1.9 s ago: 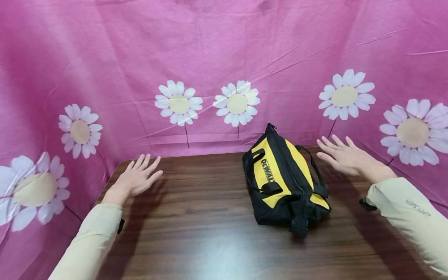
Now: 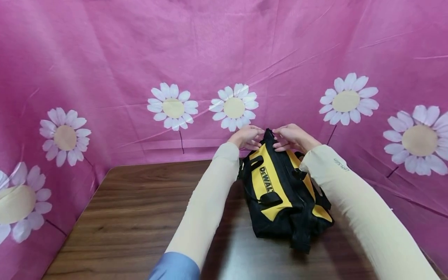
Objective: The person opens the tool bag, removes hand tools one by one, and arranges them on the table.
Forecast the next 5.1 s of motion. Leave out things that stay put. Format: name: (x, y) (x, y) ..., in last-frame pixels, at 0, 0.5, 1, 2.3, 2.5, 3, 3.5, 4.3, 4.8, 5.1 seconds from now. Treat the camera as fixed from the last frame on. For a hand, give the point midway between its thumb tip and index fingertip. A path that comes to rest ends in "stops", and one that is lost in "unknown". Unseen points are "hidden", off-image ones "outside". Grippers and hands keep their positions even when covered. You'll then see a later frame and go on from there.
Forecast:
left hand: (270, 132) (271, 129) (273, 129) (271, 133) (272, 132) (270, 130) (270, 131) (269, 129) (280, 153) (286, 164)
right hand: (279, 132) (277, 134) (276, 135) (277, 135) (277, 135) (282, 145) (292, 164) (303, 174) (300, 176) (299, 179)

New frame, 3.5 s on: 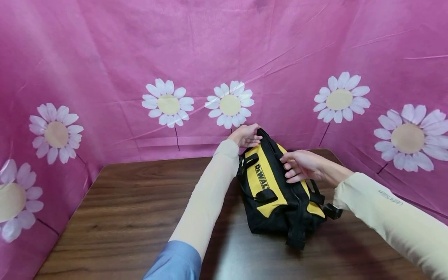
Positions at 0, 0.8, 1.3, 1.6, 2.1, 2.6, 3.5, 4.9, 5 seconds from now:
left hand: (265, 129) (264, 127) (275, 151) (281, 161) (282, 166) (279, 161) (267, 159) (286, 159) (288, 162)
right hand: (287, 162) (298, 171) (295, 173) (294, 176) (295, 176) (306, 187) (327, 225) (305, 167) (304, 169)

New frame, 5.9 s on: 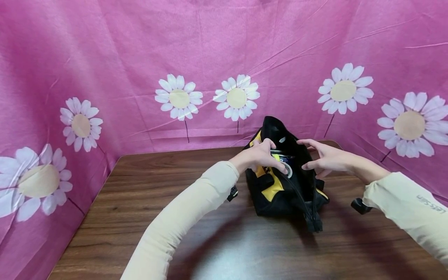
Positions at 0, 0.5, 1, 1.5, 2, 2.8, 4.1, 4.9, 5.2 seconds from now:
black and yellow DeWalt tool bag: (287, 173) (287, 172) (286, 171) (286, 172) (281, 174) (277, 177) (281, 175) stops
left hand: (287, 160) (274, 161) (265, 165) (259, 173) (251, 178) (245, 184) (277, 140) (299, 131) (285, 150)
right hand: (306, 154) (319, 154) (327, 153) (328, 160) (324, 166) (318, 172) (316, 165) stops

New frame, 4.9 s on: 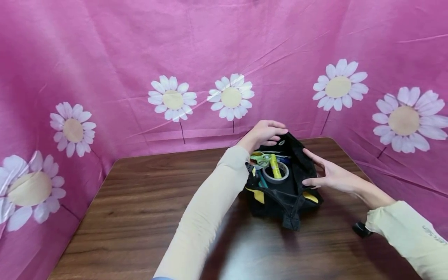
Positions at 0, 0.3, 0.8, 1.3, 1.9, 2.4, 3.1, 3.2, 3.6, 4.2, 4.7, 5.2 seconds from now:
light green scissors: (260, 159) (260, 159) (260, 159) (264, 163) (265, 162) (265, 164) (269, 164) (269, 164) (271, 166) (271, 164) (277, 156) (279, 142)
left hand: (293, 129) (281, 149) (272, 151) (272, 159) (273, 160) (275, 164) (281, 158) (281, 157) (280, 156) (273, 154) (278, 147) (281, 134)

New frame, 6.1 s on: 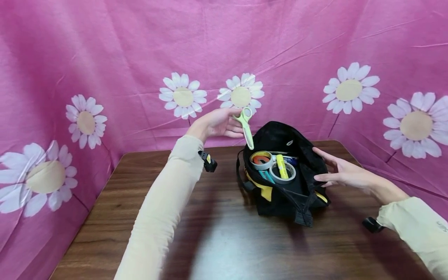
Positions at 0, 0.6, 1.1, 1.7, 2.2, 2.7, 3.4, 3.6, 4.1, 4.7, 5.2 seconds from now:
light green scissors: (246, 126) (196, 135) (157, 155) (139, 177) (138, 186) (139, 183) (133, 184) (137, 187) stops
left hand: (247, 112) (201, 123) (162, 147) (146, 171) (142, 182) (137, 183) (127, 182) (127, 183) (131, 182) (139, 169) (157, 152)

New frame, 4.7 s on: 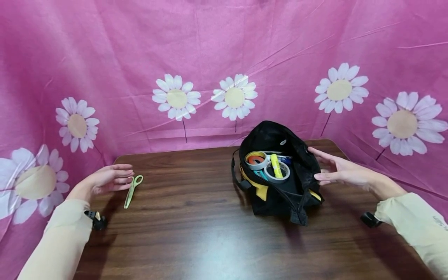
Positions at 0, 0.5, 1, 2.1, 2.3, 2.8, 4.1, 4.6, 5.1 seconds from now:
left hand: (133, 172) (151, 154) (176, 140) (254, 115) (264, 115) (288, 114) (286, 147) (280, 152) (278, 156)

